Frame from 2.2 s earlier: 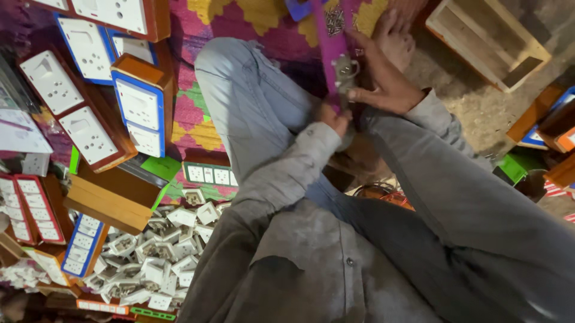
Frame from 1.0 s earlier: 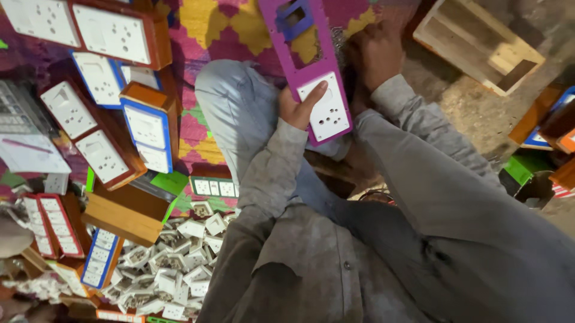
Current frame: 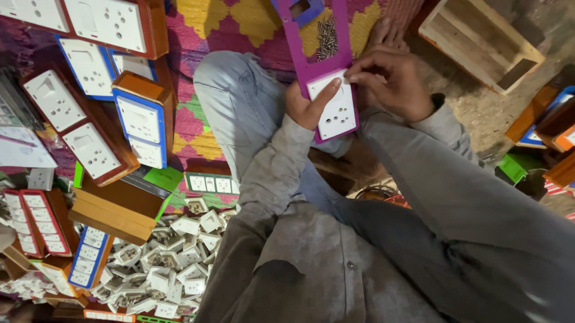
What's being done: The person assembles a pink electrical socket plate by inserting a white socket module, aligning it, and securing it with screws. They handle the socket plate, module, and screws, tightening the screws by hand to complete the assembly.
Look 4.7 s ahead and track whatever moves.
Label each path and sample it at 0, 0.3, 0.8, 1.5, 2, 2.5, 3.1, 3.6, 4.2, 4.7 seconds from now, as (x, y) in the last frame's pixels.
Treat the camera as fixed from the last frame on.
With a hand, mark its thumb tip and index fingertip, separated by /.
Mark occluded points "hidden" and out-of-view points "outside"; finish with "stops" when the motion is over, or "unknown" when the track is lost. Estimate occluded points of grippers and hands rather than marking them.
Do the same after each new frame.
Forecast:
pink socket plate: (321, 66) (321, 67) (322, 68) (324, 68) (329, 67) (331, 70) (341, 60) (348, 58) (338, 64) (332, 62)
white socket module: (332, 105) (330, 105) (331, 106) (333, 107) (334, 106) (336, 109) (343, 104) (349, 107) (343, 106) (338, 103)
left hand: (336, 82)/(336, 75) (336, 83)/(335, 74) (335, 85)/(337, 76) (337, 85)/(334, 73) (341, 86)/(341, 74) (341, 88)/(345, 80) (352, 83)/(349, 75) (353, 81)/(352, 69) (346, 83)/(335, 69) (343, 79)/(334, 64)
right hand: (355, 78)/(355, 73) (346, 81)/(350, 58) (350, 81)/(350, 57) (352, 81)/(351, 58) (356, 82)/(354, 58) (356, 83)/(355, 61) (364, 83)/(366, 60) (371, 78)/(372, 57) (361, 80)/(363, 60) (356, 77)/(363, 61)

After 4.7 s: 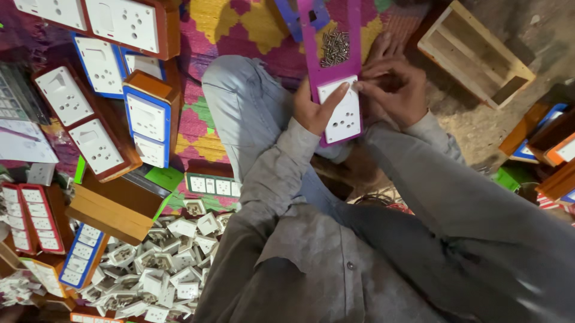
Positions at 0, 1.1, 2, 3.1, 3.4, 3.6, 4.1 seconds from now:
pink socket plate: (335, 72) (341, 93) (333, 90) (350, 97) (350, 98) (347, 96) (344, 92)
white socket module: (340, 110) (349, 132) (343, 125) (353, 130) stops
small metal screw: hidden (366, 108) (358, 100) (372, 109) (370, 111) (369, 112) (368, 105)
left hand: (345, 88)/(337, 74) (350, 115)/(339, 98) (344, 106)/(336, 94) (361, 116)/(348, 99) (361, 119)/(349, 99) (359, 115)/(348, 100) (356, 108)/(345, 95)
right hand: (358, 86)/(365, 72) (406, 118)/(409, 117) (378, 117)/(379, 110) (369, 115)/(382, 96) (369, 115)/(374, 91) (373, 115)/(370, 91) (375, 110)/(368, 83)

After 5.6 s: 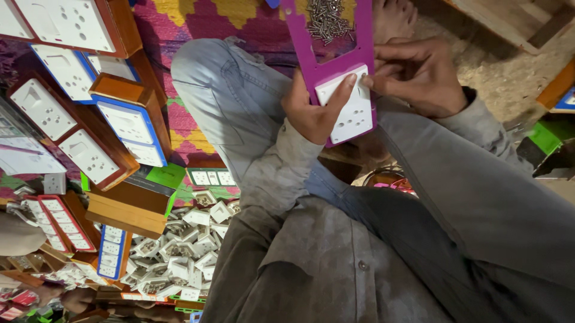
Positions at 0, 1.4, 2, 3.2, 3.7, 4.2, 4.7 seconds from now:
pink socket plate: (337, 61) (325, 104) (366, 180) (376, 202) (330, 192) (325, 10) (336, 20)
white socket module: (346, 104) (353, 49) (393, 94) (395, 150) (350, 111) (343, 58) (348, 61)
left hand: (350, 83)/(331, 62) (337, 80)/(312, 72) (324, 187)/(287, 201) (262, 313)/(272, 274) (272, 226)/(275, 199) (345, 37)/(318, 1) (368, 99)/(304, 6)
right hand: (373, 82)/(365, 51) (389, 100)/(372, 87) (429, 199)/(458, 200) (434, 237)/(445, 243) (395, 207)/(378, 216) (365, 15)/(362, 5) (370, 23)/(371, 14)

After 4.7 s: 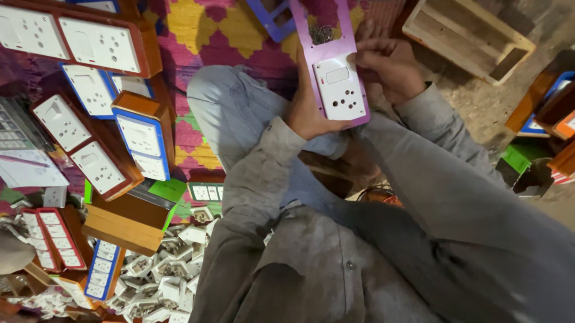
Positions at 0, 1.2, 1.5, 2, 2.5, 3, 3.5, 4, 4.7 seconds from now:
pink socket plate: (329, 54) (340, 61) (342, 58) (341, 58) (341, 62) (337, 68) (336, 69) (338, 71) (337, 66)
white socket module: (340, 88) (343, 98) (345, 96) (344, 95) (342, 102) (339, 107) stops
left hand: (358, 120)/(303, 41) (351, 132)/(313, 61) (351, 131)/(314, 58) (350, 127)/(311, 59) (335, 92)/(336, 67) (334, 89)/(329, 81) (333, 89)/(329, 83) (336, 92)/(332, 82) (329, 87)/(331, 77)
right hand: (358, 58)/(358, 50) (363, 72)/(355, 63) (365, 70)/(357, 59) (363, 67)/(356, 56) (367, 77)/(363, 62) (360, 83)/(355, 66) (358, 84)/(355, 68) (360, 84)/(358, 69) (354, 90)/(367, 50)

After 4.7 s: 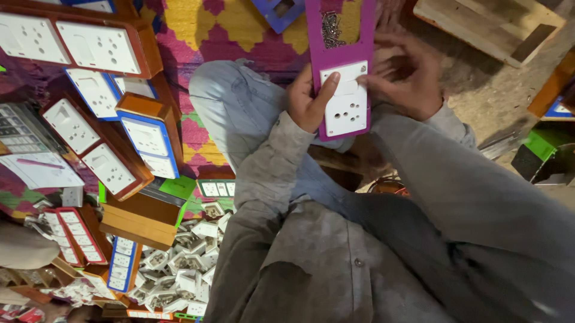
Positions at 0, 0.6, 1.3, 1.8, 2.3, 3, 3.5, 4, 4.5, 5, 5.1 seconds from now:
pink socket plate: (342, 55) (336, 51) (339, 50) (340, 59) (351, 78) (341, 41) (347, 44) (352, 47) (312, 22) (330, 57) (336, 71)
white socket module: (344, 99) (341, 95) (342, 93) (335, 101) (323, 115) (343, 83) (352, 87) (355, 89) (330, 66) (363, 77) (370, 84)
left hand: (335, 77)/(337, 66) (331, 69)/(333, 59) (335, 67)/(337, 54) (332, 71)/(337, 59) (333, 84)/(343, 81) (339, 61)/(330, 47) (360, 71)/(339, 53) (367, 79)/(339, 53) (321, 48)/(305, 28) (351, 114)/(346, 43) (346, 116)/(350, 50)
right hand: (362, 79)/(374, 36) (360, 68)/(365, 59) (358, 65)/(364, 59) (365, 76)/(362, 65) (363, 101)/(356, 93) (361, 44)/(350, 33) (365, 45)/(357, 36) (369, 50)/(361, 40) (354, 76)/(349, 54) (382, 77)/(375, 65) (390, 80)/(381, 70)

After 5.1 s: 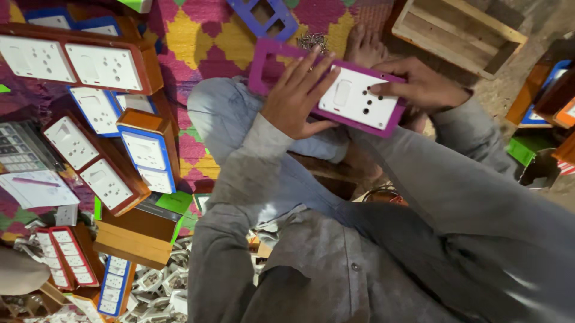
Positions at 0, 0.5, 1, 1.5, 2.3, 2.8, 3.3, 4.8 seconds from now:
pink socket plate: (326, 86) (318, 56) (277, 69) (289, 67) (297, 65) (287, 67) (281, 72) (284, 72)
white socket module: (358, 97) (332, 36) (267, 36) (281, 36) (287, 33) (275, 38) (269, 44) (272, 44)
left hand: (337, 127)/(337, 66) (313, 114)/(296, 64) (243, 82)/(295, 61) (264, 74)/(296, 55) (276, 72)/(298, 57) (267, 76)/(285, 62) (262, 77)/(282, 66) (263, 77)/(288, 64)
right hand: (376, 94)/(367, 85) (386, 15)/(380, 28) (332, 58)/(334, 49) (337, 55)/(339, 50) (316, 60)/(314, 53) (343, 46)/(344, 41) (340, 50)/(344, 41) (300, 64)/(298, 57)

